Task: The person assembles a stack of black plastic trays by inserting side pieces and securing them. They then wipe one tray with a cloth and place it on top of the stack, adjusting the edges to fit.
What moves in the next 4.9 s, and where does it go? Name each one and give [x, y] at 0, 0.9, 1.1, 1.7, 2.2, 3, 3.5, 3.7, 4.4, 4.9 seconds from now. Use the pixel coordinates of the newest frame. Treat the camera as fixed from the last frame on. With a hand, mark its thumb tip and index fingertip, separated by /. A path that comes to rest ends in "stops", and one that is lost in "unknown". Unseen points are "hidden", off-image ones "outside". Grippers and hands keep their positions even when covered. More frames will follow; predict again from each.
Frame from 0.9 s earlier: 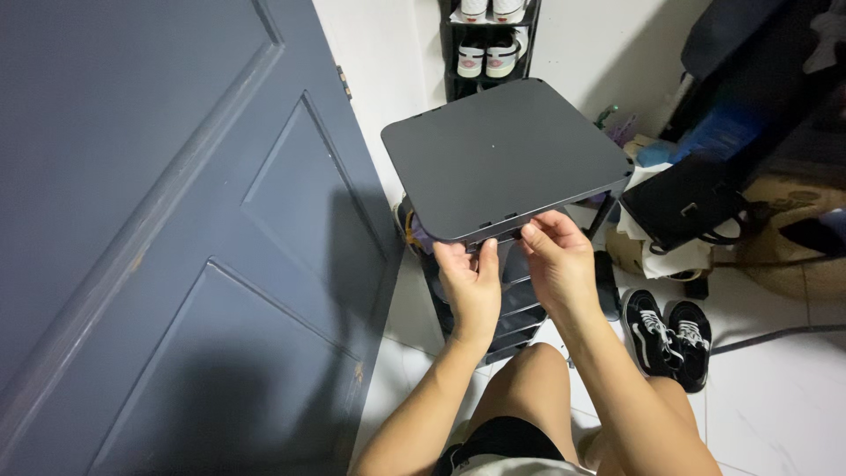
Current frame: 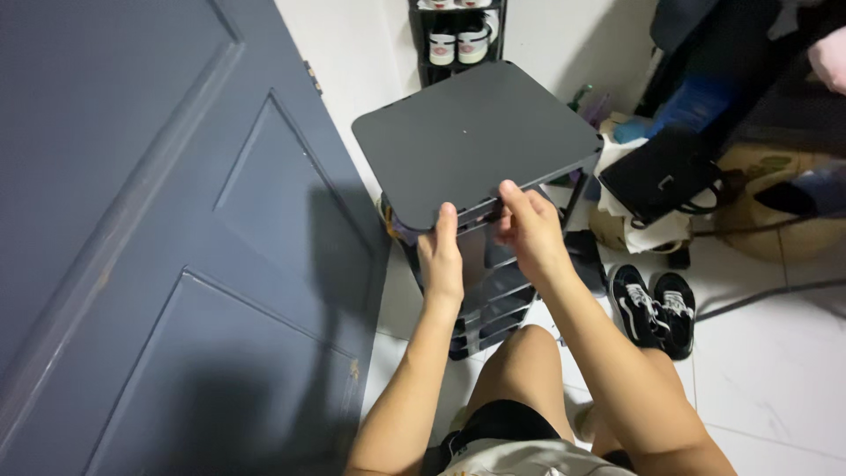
left hand: [445, 209]/[456, 205] [444, 218]/[453, 211] [443, 220]/[446, 209] [445, 231]/[449, 233] [442, 229]/[451, 243] [427, 226]/[441, 254] [459, 238]/[473, 252] [482, 238]/[489, 247] [483, 240]/[487, 242] [488, 241]/[489, 255]
right hand: [511, 185]/[514, 212] [494, 194]/[507, 225] [495, 195]/[512, 233] [492, 209]/[508, 243] [486, 205]/[503, 241] [436, 138]/[474, 166] [429, 172]/[460, 195] [424, 170]/[459, 189] [448, 157]/[479, 181] [413, 189]/[448, 210]

